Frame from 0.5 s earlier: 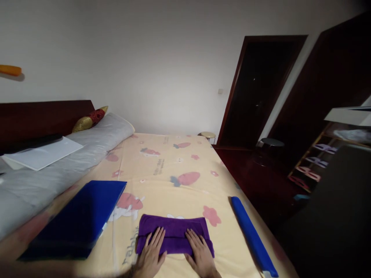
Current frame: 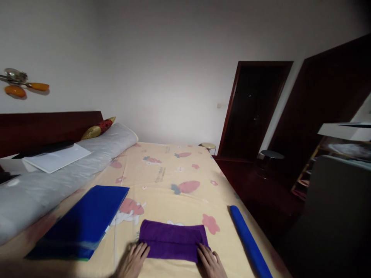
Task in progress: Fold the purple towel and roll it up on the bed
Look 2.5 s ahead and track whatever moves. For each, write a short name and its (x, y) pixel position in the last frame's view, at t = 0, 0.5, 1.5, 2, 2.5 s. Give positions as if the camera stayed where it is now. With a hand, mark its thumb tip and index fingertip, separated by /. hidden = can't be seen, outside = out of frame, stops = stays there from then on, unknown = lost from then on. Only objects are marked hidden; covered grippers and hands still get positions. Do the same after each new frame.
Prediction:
left hand: (134, 259)/(152, 247) (143, 242)/(149, 236) (161, 244)/(163, 230) (162, 241)/(164, 228) (155, 243)/(160, 229)
right hand: (200, 264)/(195, 248) (201, 250)/(198, 247) (183, 249)/(182, 232) (182, 246)/(181, 230) (192, 241)/(191, 228)

